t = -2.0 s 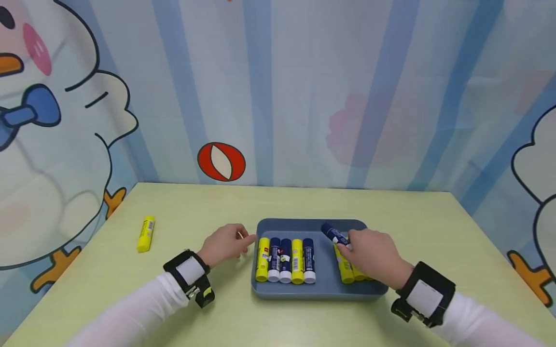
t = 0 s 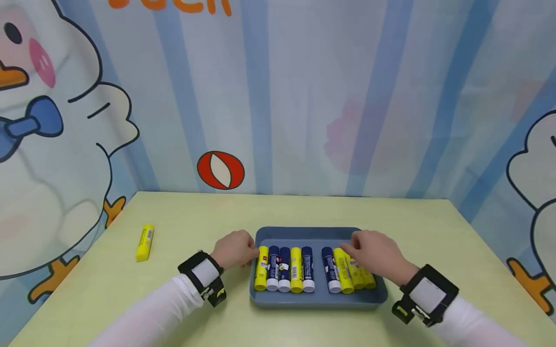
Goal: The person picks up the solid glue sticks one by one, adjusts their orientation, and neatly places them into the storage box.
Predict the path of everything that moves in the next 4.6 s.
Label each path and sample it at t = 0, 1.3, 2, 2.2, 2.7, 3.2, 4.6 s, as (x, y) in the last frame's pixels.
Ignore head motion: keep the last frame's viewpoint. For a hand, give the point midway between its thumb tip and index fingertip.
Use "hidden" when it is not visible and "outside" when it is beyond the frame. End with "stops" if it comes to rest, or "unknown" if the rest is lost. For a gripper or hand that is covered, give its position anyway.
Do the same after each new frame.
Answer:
yellow glue stick: (145, 242) (145, 242) (145, 242) (146, 239) (146, 238) (153, 233) hidden
left hand: (257, 250) (220, 234) (156, 232) (155, 239) (153, 242) (158, 237) unknown
right hand: (343, 247) (363, 256) stops

